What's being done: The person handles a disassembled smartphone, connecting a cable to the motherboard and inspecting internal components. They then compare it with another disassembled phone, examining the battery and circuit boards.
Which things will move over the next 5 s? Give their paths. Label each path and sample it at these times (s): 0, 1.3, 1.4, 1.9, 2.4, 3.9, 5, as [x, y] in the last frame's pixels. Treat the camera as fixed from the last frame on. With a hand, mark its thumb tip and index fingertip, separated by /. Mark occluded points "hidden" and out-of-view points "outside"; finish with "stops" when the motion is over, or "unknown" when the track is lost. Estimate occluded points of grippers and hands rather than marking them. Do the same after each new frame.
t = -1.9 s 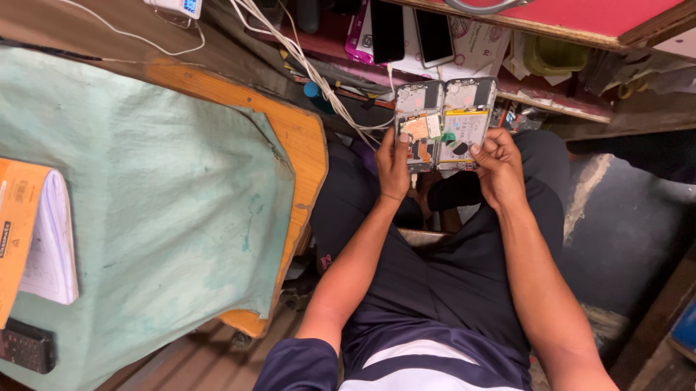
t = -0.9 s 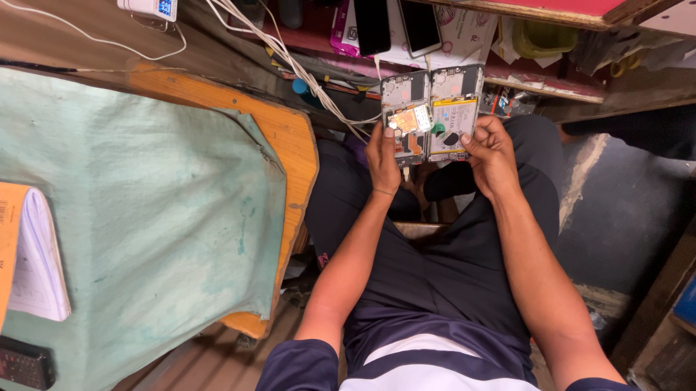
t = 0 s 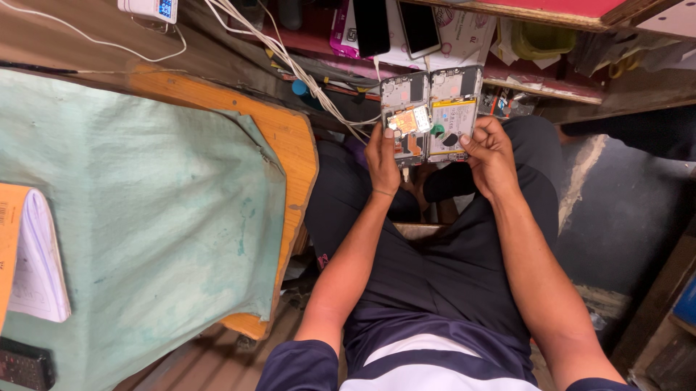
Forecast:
opened phone with motherboard and orange flex cables: [406, 119] [406, 118] [406, 118] [404, 125] [401, 125] [416, 122] [415, 102]
opened phone with yellow-edged battery: [454, 114] [454, 113] [454, 113] [450, 116] [453, 114] [461, 39] [461, 39]
white charging cable: [406, 174] [406, 171] [406, 171] [409, 178] [408, 179] [417, 174] [429, 159]
left hand: [389, 131]/[396, 118] [391, 130]/[395, 114] [391, 128]/[396, 113] [384, 118]/[401, 119] [378, 117]/[398, 118] [395, 109]/[414, 106] [431, 142]/[408, 94]
right hand: [463, 136]/[469, 129] [464, 136]/[470, 128] [464, 136]/[471, 128] [462, 136]/[468, 129] [465, 133]/[471, 127] [449, 133]/[438, 127] [433, 139]/[425, 130]

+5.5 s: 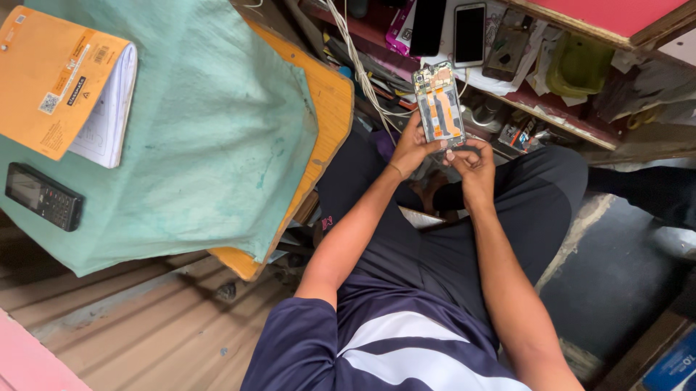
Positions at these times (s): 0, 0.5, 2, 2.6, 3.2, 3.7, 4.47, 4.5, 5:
opened phone with motherboard and orange flex cables: [439, 105] [440, 106] [414, 95] [448, 115] [427, 129] [427, 131] [434, 139] [434, 142] [433, 159]
white charging cable: [449, 156] [450, 159] [459, 147] [467, 150] [460, 163] [459, 165] [481, 160] [485, 161] [474, 165]
left hand: [452, 140]/[436, 94] [452, 140]/[438, 96] [438, 121]/[420, 94] [452, 144]/[447, 106] [417, 112]/[420, 100] [420, 113]/[421, 106] [433, 121]/[431, 91] [435, 124]/[435, 93] [440, 144]/[451, 113]
right hand: [447, 150]/[463, 135] [449, 149]/[467, 137] [455, 140]/[463, 139] [467, 137]/[460, 134] [437, 150]/[438, 145] [437, 153]/[437, 148] [457, 143]/[465, 130] [461, 144]/[475, 127] [452, 153]/[464, 131]

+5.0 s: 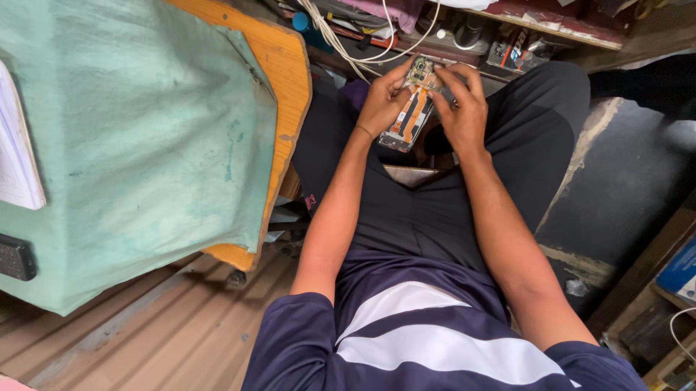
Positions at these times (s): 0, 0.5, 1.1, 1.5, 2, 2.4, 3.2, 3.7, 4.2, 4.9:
opened phone with motherboard and orange flex cables: [411, 104] [406, 105] [411, 108] [413, 109] [402, 93] [395, 89] [411, 73] [409, 74] [407, 77] [431, 96]
white charging cable: [456, 102] [458, 100] [461, 97] [461, 92] [462, 86] [455, 80] [449, 99] [448, 100] [447, 102] hidden
left hand: [417, 86]/[422, 46] [411, 90]/[419, 50] [419, 77]/[421, 58] [420, 79]/[422, 63] [392, 58]/[387, 52] [381, 51]/[377, 50] [405, 75]/[391, 35] [405, 65]/[394, 35] [399, 54]/[399, 45] [430, 79]/[420, 71]
right hand: [430, 93]/[438, 66] [429, 95]/[432, 69] [440, 85]/[442, 63] [439, 83]/[435, 83] [456, 84]/[461, 60] [438, 76]/[454, 59] [427, 92]/[424, 87] [423, 92]/[422, 87] [420, 94]/[419, 89] [426, 91]/[436, 93]

